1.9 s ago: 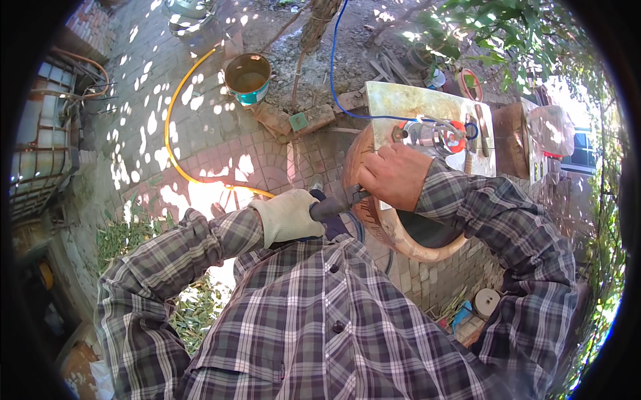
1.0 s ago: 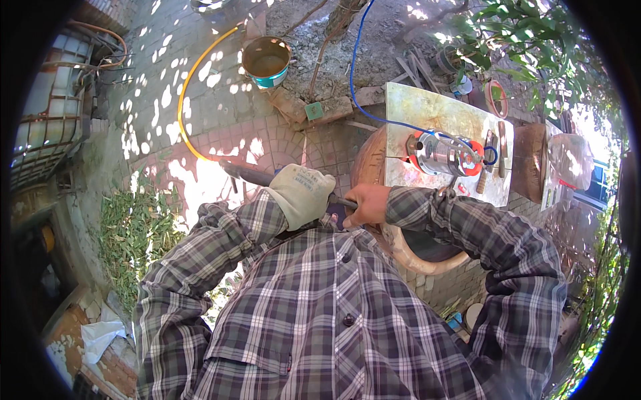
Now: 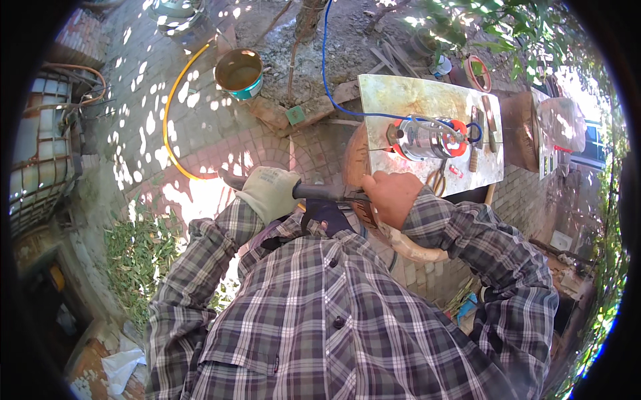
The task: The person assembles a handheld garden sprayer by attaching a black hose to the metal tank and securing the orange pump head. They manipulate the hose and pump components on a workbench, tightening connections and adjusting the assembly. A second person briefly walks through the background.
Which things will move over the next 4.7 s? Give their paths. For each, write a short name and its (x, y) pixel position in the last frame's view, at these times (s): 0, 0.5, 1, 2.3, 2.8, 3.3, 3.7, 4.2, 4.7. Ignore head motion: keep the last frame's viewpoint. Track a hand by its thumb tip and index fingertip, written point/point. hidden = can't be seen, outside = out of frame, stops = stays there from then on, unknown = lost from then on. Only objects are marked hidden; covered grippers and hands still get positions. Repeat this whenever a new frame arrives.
black rubber hose: (309, 191) (310, 196) (304, 202) (331, 159) (286, 173) (288, 140) (288, 135) (295, 145) (290, 152)
dark metal pliers: (358, 196) (360, 193) (359, 224) (375, 176) (371, 183) stops
left hand: (295, 194)/(290, 190) (296, 211)/(290, 206) (283, 197)/(283, 179) (324, 179)/(321, 149) (256, 200)/(261, 160) (263, 168)/(265, 125) (265, 159)/(266, 120) (285, 170)/(284, 125) (290, 179)/(280, 137)
right hand: (378, 199)/(374, 189) (379, 196)/(376, 185) (370, 251)/(357, 249) (374, 192)/(384, 176) (324, 159)/(304, 164) (335, 132)/(310, 134) (328, 130)/(306, 132) (337, 136)/(314, 136) (332, 142)/(311, 144)

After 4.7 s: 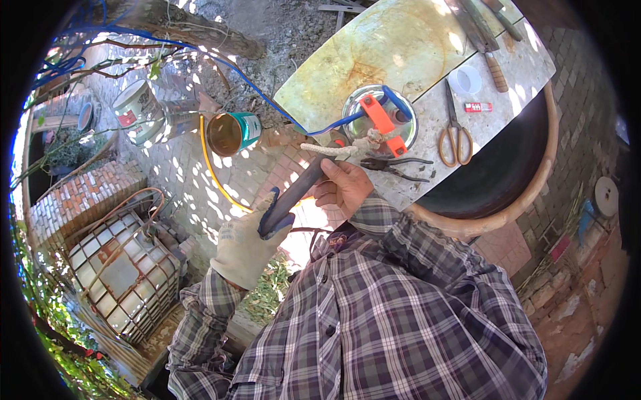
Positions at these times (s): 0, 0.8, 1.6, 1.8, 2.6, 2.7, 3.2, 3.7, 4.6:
black rubber hose: (288, 200) (277, 177) (290, 161) (292, 167) (287, 170) (283, 168) (276, 173) (288, 167) (307, 155)
left hand: (290, 228)/(272, 197) (278, 202)/(263, 174) (289, 190)/(279, 157) (294, 195)/(282, 162) (288, 194)/(278, 167) (286, 194)/(275, 169) (279, 197)/(268, 174) (280, 197)/(272, 166) (303, 176)/(293, 149)
right hand: (326, 162)/(314, 172) (342, 163)/(342, 155) (342, 163)/(342, 144) (340, 163)/(339, 153) (336, 162)/(335, 157) (336, 158)/(336, 152) (340, 155)/(337, 152) (344, 153)/(335, 155) (334, 152)/(327, 154)

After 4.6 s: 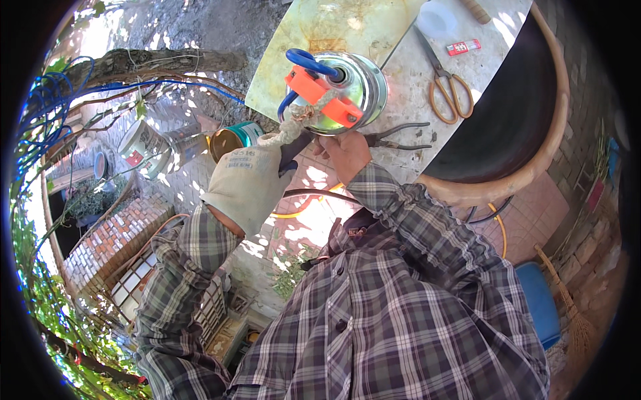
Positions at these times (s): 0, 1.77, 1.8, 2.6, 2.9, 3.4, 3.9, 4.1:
black rubber hose: (291, 149) (297, 101) (295, 102) (309, 99) (303, 96) (306, 101) (304, 100) (287, 117)
steel pump with orange handle: (338, 93) (326, 60) (326, 61) (314, 61) (331, 59) (328, 60) (324, 57) (297, 75)
left hand: (288, 171)/(272, 147) (294, 124)/(279, 116) (294, 123)/(278, 115) (302, 117)/(284, 112) (295, 108)/(278, 103) (298, 114)/(282, 110) (297, 114)/(283, 110) (281, 132)/(268, 126)
right hand: (322, 138)/(317, 141) (295, 4)/(303, 15) (295, 3)/(304, 15) (283, 11)/(298, 20) outside/(311, 14) (300, 5)/(306, 17) (295, 4)/(306, 16) (258, 30)/(277, 34)

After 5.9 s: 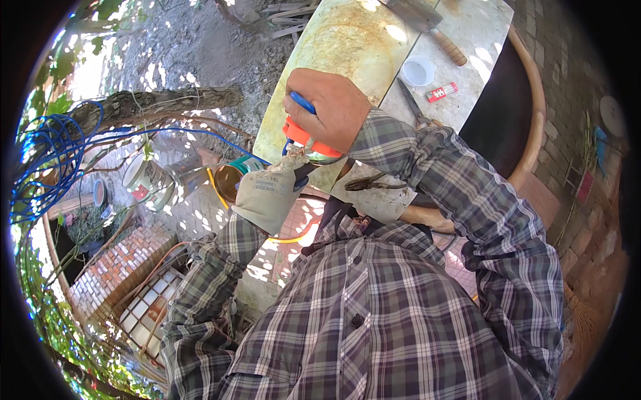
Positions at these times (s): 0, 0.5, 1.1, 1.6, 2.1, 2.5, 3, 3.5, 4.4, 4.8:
black rubber hose: (302, 172) (305, 162) (300, 170) (294, 168) (295, 172) (301, 203) (289, 232) (283, 226) (272, 242) (291, 169)
steel pump with orange handle: (314, 140) (313, 129) (309, 132) (308, 136) (307, 137) (302, 142) (303, 142) (305, 137) (300, 141) (298, 139)
left hand: (302, 183)/(289, 166) (301, 172)/(288, 165) (295, 186)/(284, 181) (295, 182)/(287, 165) (289, 182)/(282, 176) (287, 189)/(281, 184) (295, 188)/(288, 180) (282, 185)/(276, 182) (274, 193)/(269, 190) (295, 184)/(294, 175)
right hand: (285, 108)/(293, 99) (287, 93)/(296, 88) (283, 94)/(291, 91) (281, 98)/(290, 93) (272, 105)/(280, 99) (263, 116)/(272, 110) (259, 128)/(270, 116) (266, 112)/(275, 107) (259, 118)/(270, 112) (271, 102)/(279, 100)

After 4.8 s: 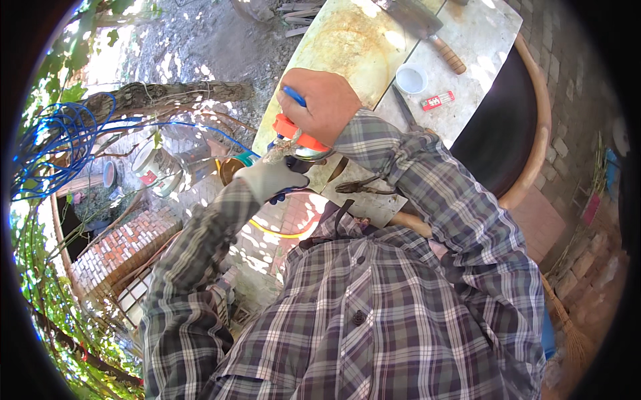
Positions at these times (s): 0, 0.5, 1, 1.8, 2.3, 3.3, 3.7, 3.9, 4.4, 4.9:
black rubber hose: (297, 165) (282, 205) (329, 231) (406, 217) (347, 224) (296, 217) (301, 192) (341, 232) (352, 238) (359, 213)
steel pump with orange handle: (306, 135) (319, 133) (313, 123) stops
left hand: (301, 179)/(300, 171) (281, 228)/(272, 222) (338, 255)/(328, 240) (336, 202)/(327, 182) (286, 228)/(291, 193) (267, 196)/(275, 185) (205, 164)/(214, 155) (271, 209)/(278, 203) (326, 193)/(330, 197) (327, 190)/(337, 193)
right hand: (279, 98)/(289, 96) (291, 101)/(301, 99) (343, 241)/(343, 216) (379, 216)/(397, 202) (326, 220)/(334, 214) (294, 222)/(308, 220) (342, 238)/(350, 234) (411, 273)/(412, 272) (350, 283)/(371, 266) (369, 249)/(377, 220)

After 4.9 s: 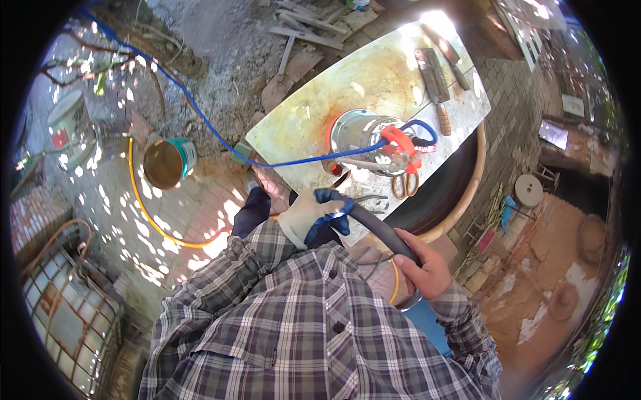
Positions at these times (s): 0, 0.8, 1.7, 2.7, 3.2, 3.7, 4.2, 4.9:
black rubber hose: (381, 230) (379, 194) (385, 195) (393, 192) (399, 195) (405, 198) (412, 203) (404, 212)
left hand: (346, 205)/(349, 208) (341, 188)/(338, 175) (352, 187)/(351, 171) (362, 193)/(364, 176) (366, 197)/(369, 180) (373, 200)/(380, 180) (377, 202)/(385, 181) (381, 202)/(387, 180)
right hand: (394, 261)/(392, 237) (386, 211)/(388, 187) (389, 217)/(398, 193) (393, 206)/(402, 189) (405, 216)/(410, 189) (409, 216)/(408, 183) (413, 217)/(422, 204) (407, 219)/(414, 237)

